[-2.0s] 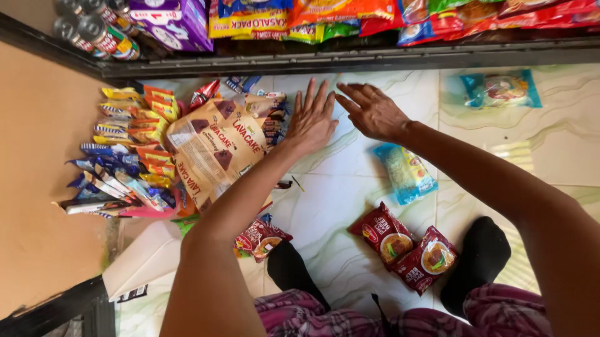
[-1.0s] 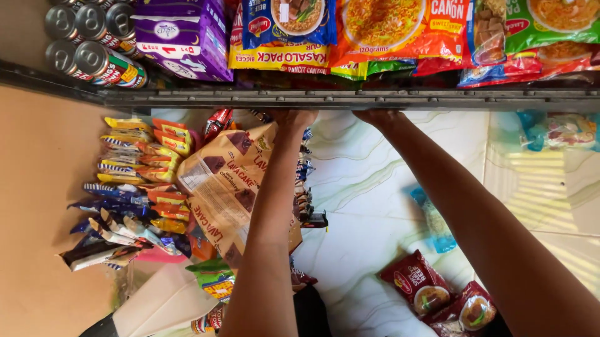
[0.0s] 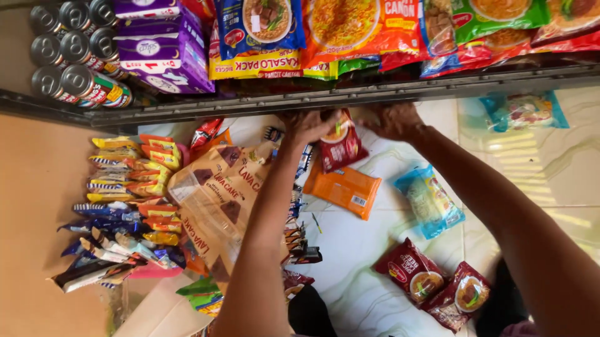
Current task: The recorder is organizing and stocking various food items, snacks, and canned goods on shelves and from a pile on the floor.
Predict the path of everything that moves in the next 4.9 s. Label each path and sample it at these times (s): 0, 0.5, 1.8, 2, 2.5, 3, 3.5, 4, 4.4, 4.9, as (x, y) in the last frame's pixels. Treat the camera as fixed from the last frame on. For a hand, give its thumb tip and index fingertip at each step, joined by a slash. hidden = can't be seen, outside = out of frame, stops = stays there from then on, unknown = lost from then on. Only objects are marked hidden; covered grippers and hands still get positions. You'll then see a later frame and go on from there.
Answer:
dark red spicy beef noodle packet: (295, 282) (295, 282) (295, 282) (295, 282) (295, 282) (270, 302) (330, 181) (352, 117) stops
dark red spicy beef noodle packet: (460, 296) (460, 296) (383, 178) (389, 148) stops
dark red spicy beef noodle packet: (412, 271) (412, 271) (361, 155) (336, 137) stops
dark red spicy beef noodle packet: (339, 140) (325, 160) (322, 132) (322, 132) (322, 132) (322, 132) hidden hidden hidden hidden
blue-edged clear candy bag: (523, 110) (471, 101) (370, 124) stops
left hand: (338, 113)/(322, 96) (346, 152)/(354, 122) (347, 188)/(360, 174) (299, 197)/(319, 174) (216, 336)/(189, 324) (269, 312)/(261, 304) (281, 262)/(283, 250) (186, 286)/(133, 289) outside outside
right hand: (361, 123)/(365, 92) (450, 103)/(481, 79) (401, 187)/(382, 165) (365, 190)/(336, 160) (290, 248)/(279, 242) (261, 289)/(254, 278) (290, 184)/(289, 177) unknown

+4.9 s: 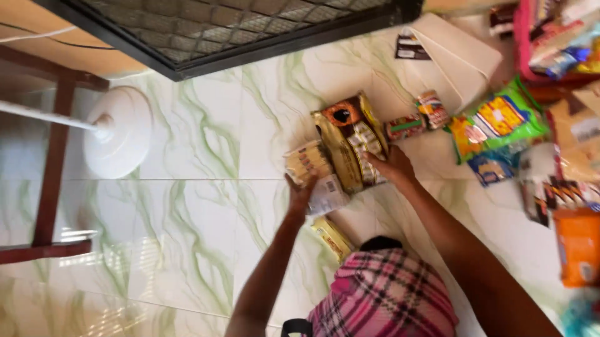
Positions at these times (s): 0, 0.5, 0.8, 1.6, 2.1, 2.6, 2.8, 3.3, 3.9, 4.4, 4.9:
gold Fudgee Barr pack: (353, 140) (401, 127) outside outside outside stops
clear pack of wafer sticks: (316, 176) (346, 165) (524, 154) outside outside stops
small gold snack bar: (332, 238) (332, 238) (332, 238) (332, 238) (332, 238) (332, 238) (392, 245) outside outside outside outside
left hand: (314, 177)/(285, 179) (338, 162)/(334, 150) (525, 149)/(521, 114) outside outside (367, 245)/(343, 216) (374, 242)/(371, 223) (587, 198)/(592, 167) outside outside outside
right hand: (364, 156)/(377, 149) (408, 159)/(418, 141) outside outside outside (406, 242)/(413, 216) (387, 250)/(382, 231) (586, 216)/outside outside outside outside

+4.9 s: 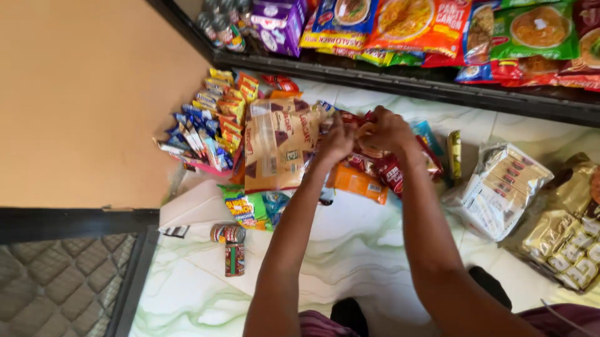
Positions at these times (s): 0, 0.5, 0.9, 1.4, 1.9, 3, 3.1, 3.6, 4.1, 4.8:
dark red spicy beef noodle packet: (361, 134) (341, 95) (343, 89) (333, 63) (322, 39) outside outside outside outside outside
left hand: (354, 123)/(334, 109) (320, 73)/(317, 78) (320, 57)/(322, 63) (304, 31)/(307, 32) (285, 6)/(289, 3) outside outside outside outside outside
right hand: (363, 135)/(376, 123) (362, 74)/(363, 83) (378, 72)/(371, 83) (367, 45)/(365, 59) (361, 27)/(361, 40) outside outside outside outside outside

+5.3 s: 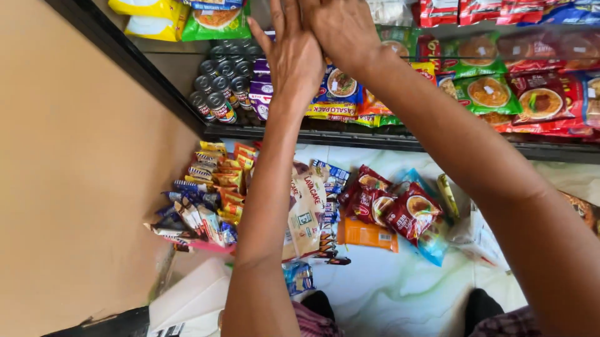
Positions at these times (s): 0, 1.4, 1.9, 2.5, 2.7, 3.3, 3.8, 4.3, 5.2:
dark red spicy beef noodle packet: (412, 213) (412, 213) (412, 213) (437, 215) (436, 214) (414, 161) (391, 156) (375, 137) (252, 21)
left hand: (318, 45)/outside (313, 18)/outside (359, 66)/(358, 31) (389, 198)/(396, 192) (404, 206)/(402, 199) (385, 150)/(384, 156) (353, 141)/(352, 147) (327, 127)/(324, 122) (257, 47)/(245, 29)
right hand: (312, 26)/outside outside (374, 56)/(376, 45) (418, 200)/(408, 192) (422, 201)/(411, 190) (422, 150)/(420, 148) (409, 137)/(407, 146) (401, 133)/(398, 127) (310, 54)/(305, 51)

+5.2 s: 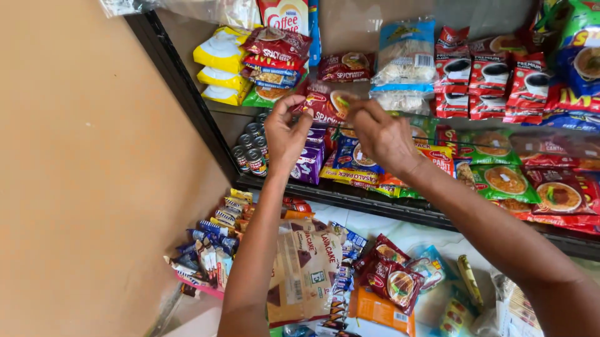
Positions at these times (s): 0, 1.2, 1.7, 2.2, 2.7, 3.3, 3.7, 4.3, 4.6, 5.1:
dark red spicy beef noodle packet: (328, 105) (319, 11) (319, 22) (333, 35) hidden hidden hidden hidden hidden hidden
dark red spicy beef noodle packet: (393, 284) (393, 284) (393, 284) (393, 284) (393, 284) (381, 272) (392, 257) (386, 225) (382, 223) (380, 219)
left hand: (312, 111)/(305, 96) (332, 59)/(307, 13) (331, 64)/(324, 36) (331, 70)/(330, 39) (376, 157)/(377, 148) (375, 240)/(376, 220) (384, 229)/(381, 227) (368, 197)/(368, 212) (363, 197)/(363, 210) (353, 193)/(358, 206)
right hand: (358, 124)/(354, 122) (335, 59)/(339, 51) (333, 53)/(333, 35) (347, 44)/(345, 23) unknown

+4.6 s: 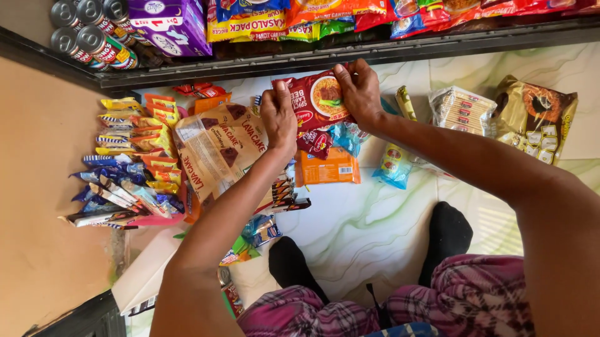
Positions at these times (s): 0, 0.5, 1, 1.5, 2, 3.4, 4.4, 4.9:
dark red spicy beef noodle packet: (317, 99) (316, 97) (286, 77) (201, 55) hidden hidden hidden hidden
left hand: (282, 82)/(288, 97) (269, 80)/(282, 93) (293, 99)/(270, 68) (248, 74)/(240, 35) (167, 4)/outside outside outside (244, 40)/(231, 0)
right hand: (338, 64)/(343, 76) (344, 62)/(346, 61) (323, 92)/(313, 56) (300, 59)/(284, 27) outside outside outside (253, 19)/(242, 1)

